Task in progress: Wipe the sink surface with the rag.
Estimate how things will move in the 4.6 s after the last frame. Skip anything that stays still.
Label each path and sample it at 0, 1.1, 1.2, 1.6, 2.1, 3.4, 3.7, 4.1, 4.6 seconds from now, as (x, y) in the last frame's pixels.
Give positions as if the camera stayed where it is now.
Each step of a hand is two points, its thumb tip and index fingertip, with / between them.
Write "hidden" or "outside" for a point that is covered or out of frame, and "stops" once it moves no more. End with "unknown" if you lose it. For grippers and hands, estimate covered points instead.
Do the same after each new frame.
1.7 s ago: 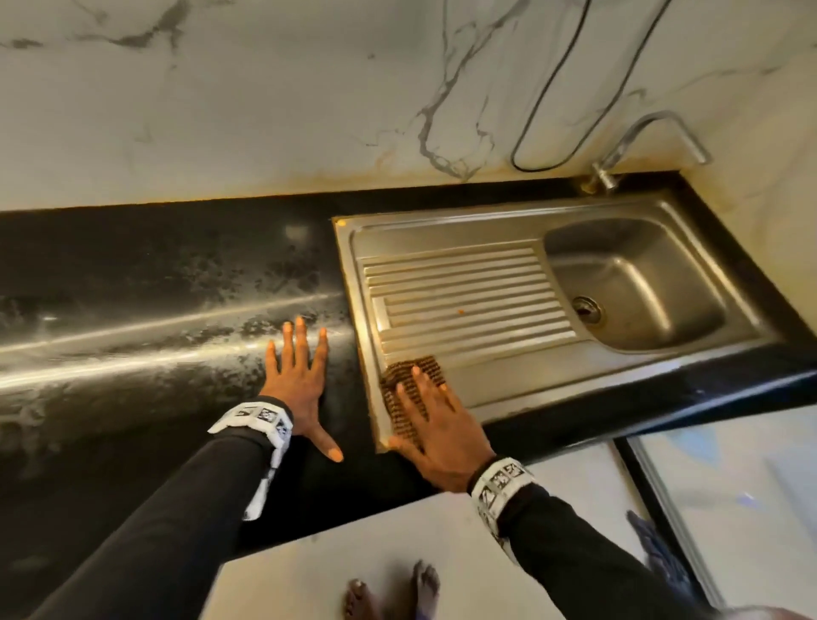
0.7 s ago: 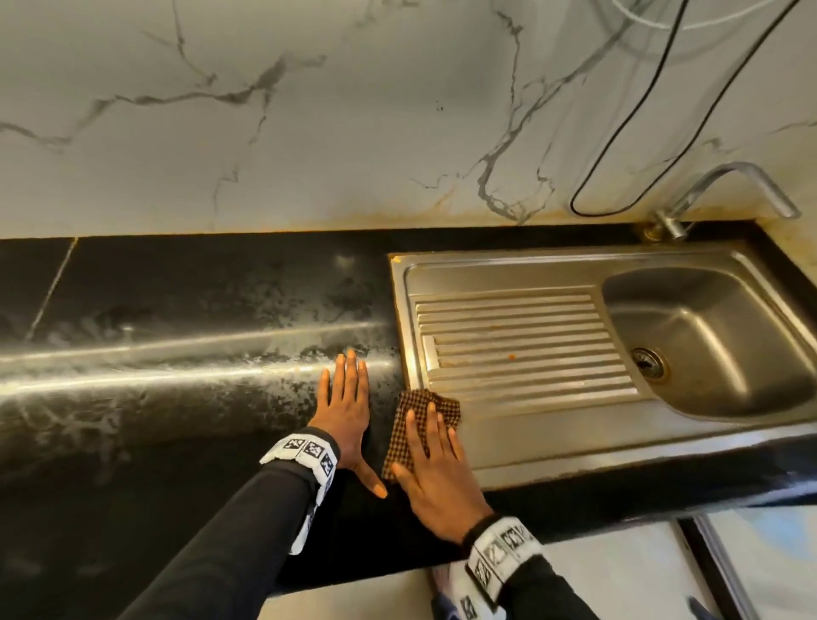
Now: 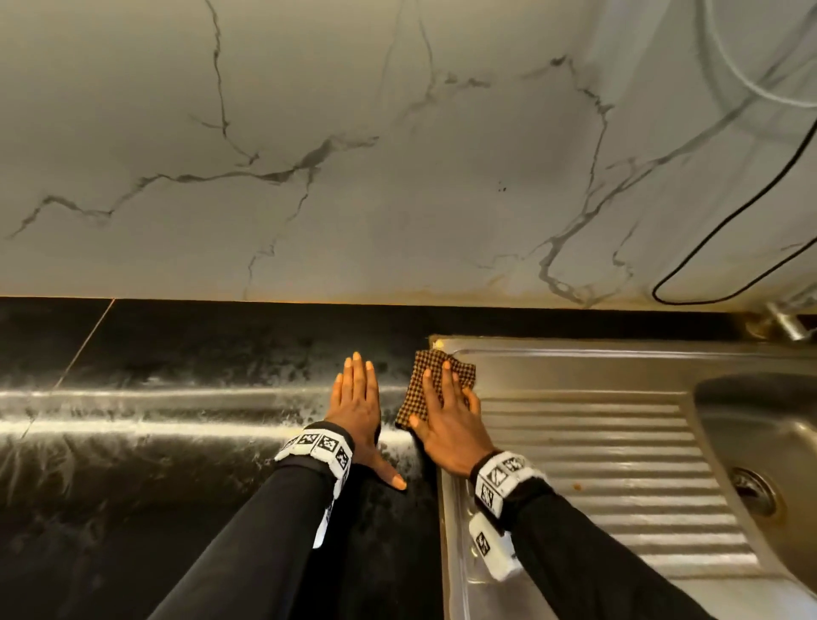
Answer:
brown checkered rag: (434, 384) (440, 328) (429, 325) (636, 328) (715, 329) (615, 353) (714, 329) (617, 323) (457, 333)
left hand: (408, 485)/(368, 364) (388, 442)/(364, 355) (393, 459)/(366, 355) (403, 472)/(365, 353) (411, 474)/(370, 348) (423, 459)/(368, 340) (420, 460)/(367, 339) (414, 458)/(363, 341) (394, 441)/(359, 341)
right hand: (410, 413)/(427, 370) (406, 357)/(423, 319) (395, 355)/(410, 319) (614, 341)/(625, 316) (675, 333)/(703, 318) (615, 366)/(621, 329) (687, 338)/(723, 324) (575, 326)/(612, 316) (454, 355)/(454, 321)

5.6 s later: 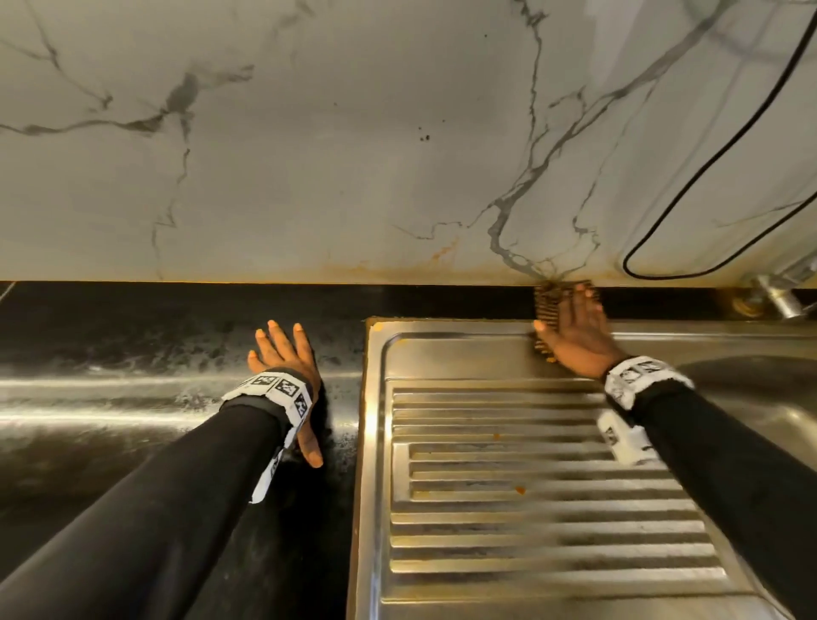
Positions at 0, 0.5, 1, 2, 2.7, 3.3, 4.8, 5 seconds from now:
brown checkered rag: (562, 311) (380, 361) (382, 378) (630, 321) (722, 335) (417, 328) (599, 349) (502, 353)
left hand: (322, 453)/(287, 326) (306, 402)/(289, 327) (308, 398)/(289, 325) (337, 444)/(350, 322) unknown
right hand: (539, 323)/(567, 299) (373, 400)/(379, 344) (379, 420)/(371, 364) (643, 340)/(642, 334) (734, 351)/(737, 332) (421, 324)/(424, 324) (560, 374)/(606, 340) (457, 383)/(490, 341)

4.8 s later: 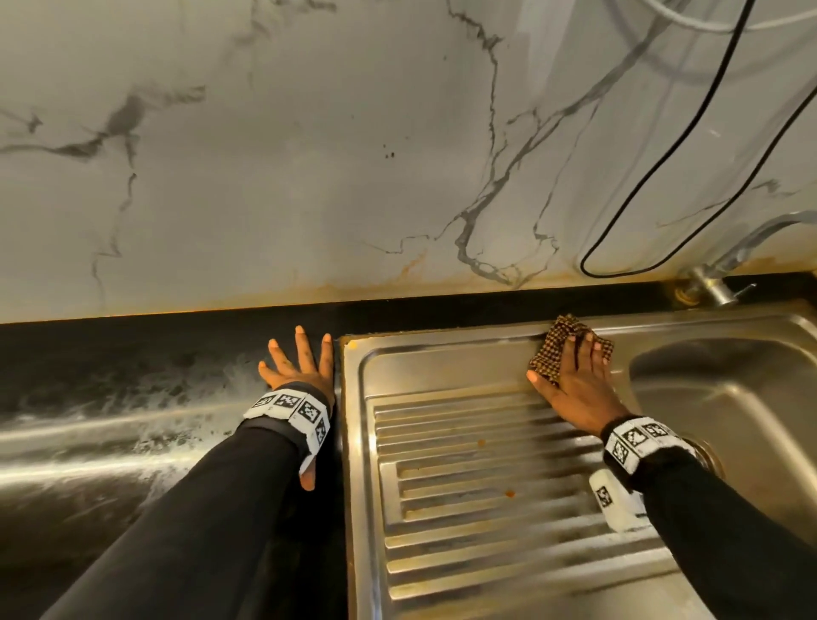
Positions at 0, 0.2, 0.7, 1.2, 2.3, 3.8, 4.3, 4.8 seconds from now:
brown checkered rag: (567, 348) (478, 361) (568, 355) (514, 353) outside outside outside outside
left hand: (322, 436)/(323, 340) (318, 428)/(321, 339) (335, 417)/(321, 336) (317, 442)/(321, 337) outside/(422, 558) outside/(649, 599) outside/(675, 603) outside/(776, 571)
right hand: (533, 375)/(571, 339) (438, 395)/(465, 350) (530, 382)/(558, 344) (459, 384)/(498, 344) outside outside outside outside

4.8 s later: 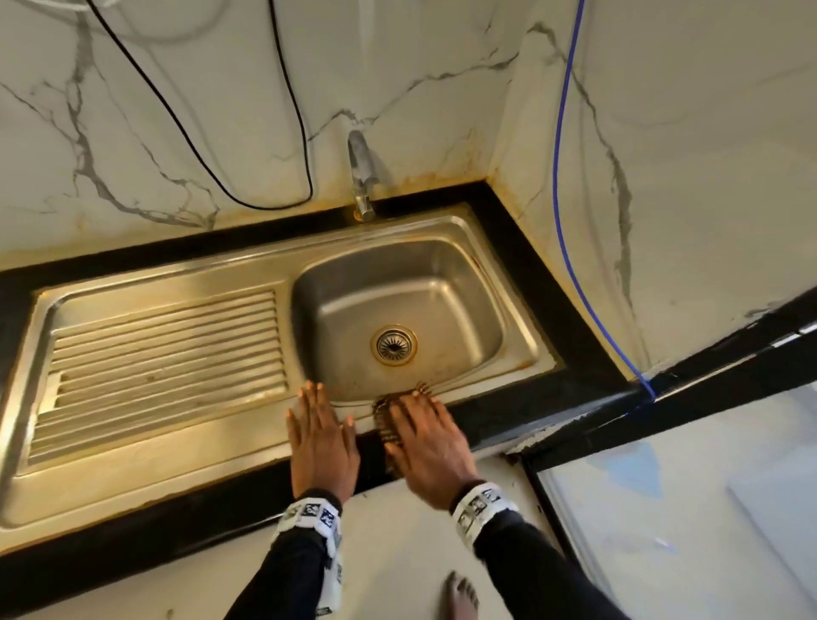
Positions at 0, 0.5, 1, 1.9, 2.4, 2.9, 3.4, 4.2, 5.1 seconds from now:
brown checkered rag: (401, 417) (393, 415) (510, 335) (541, 367) (479, 387) (529, 380) (575, 356) (581, 362) (534, 298)
left hand: (345, 419)/(319, 392) (342, 415)/(313, 390) (340, 414)/(304, 390) (347, 412)/(301, 390) (353, 419)/(311, 390) (463, 390)/(420, 363) (465, 386)/(416, 363) (447, 389)/(398, 372) (402, 395)/(353, 379)
right hand: (393, 443)/(398, 405) (378, 447)/(382, 408) (505, 348)/(506, 326) (530, 380)/(540, 355) (467, 417)/(475, 372) (526, 404)/(525, 367) (565, 375)/(568, 339) (572, 381)/(574, 346) (517, 318)/(527, 285)

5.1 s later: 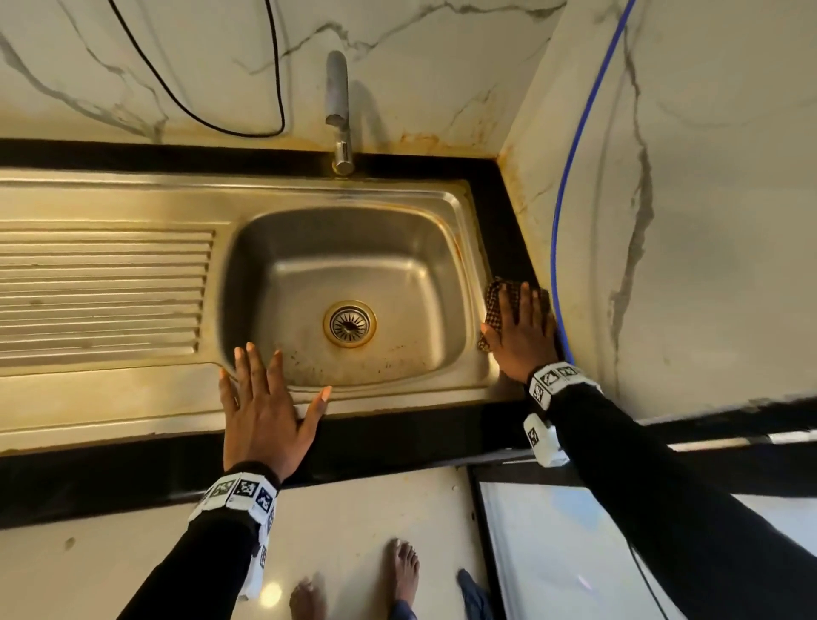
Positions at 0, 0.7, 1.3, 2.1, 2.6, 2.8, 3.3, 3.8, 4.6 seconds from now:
brown checkered rag: (511, 308) (483, 338) (456, 227) (440, 195) (481, 288) (538, 369) (506, 271) (486, 210) (482, 207)
right hand: (485, 326)/(507, 291) (467, 364)/(467, 330) (434, 253)/(449, 220) (429, 218)/(427, 179) (455, 316)/(476, 284) (516, 394)/(536, 364) (467, 299)/(497, 263) (442, 236)/(483, 200) (440, 239)/(477, 195)

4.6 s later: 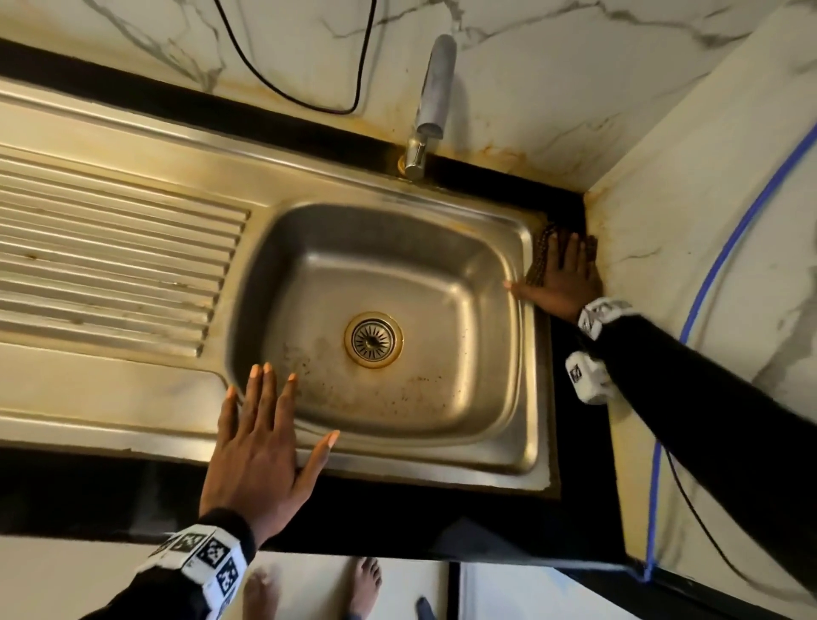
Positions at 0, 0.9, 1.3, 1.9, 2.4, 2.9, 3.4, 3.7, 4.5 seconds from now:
brown checkered rag: (562, 256) (568, 270) (565, 198) (455, 186) (509, 186) (493, 224) (516, 295) (506, 246) (510, 298)
left hand: (329, 438)/(290, 384) (325, 437)/(285, 394) (333, 439)/(292, 404) (331, 434)/(293, 408) (328, 437)/(292, 408) (328, 430)/(290, 393) stops
right hand: (503, 282)/(557, 237) (536, 291)/(586, 272) (523, 205)/(580, 192) (433, 215)/(437, 164) (473, 206)/(504, 173) (460, 253)/(484, 219) (498, 344)/(519, 301) (506, 267)/(517, 223) (497, 339)/(517, 283)

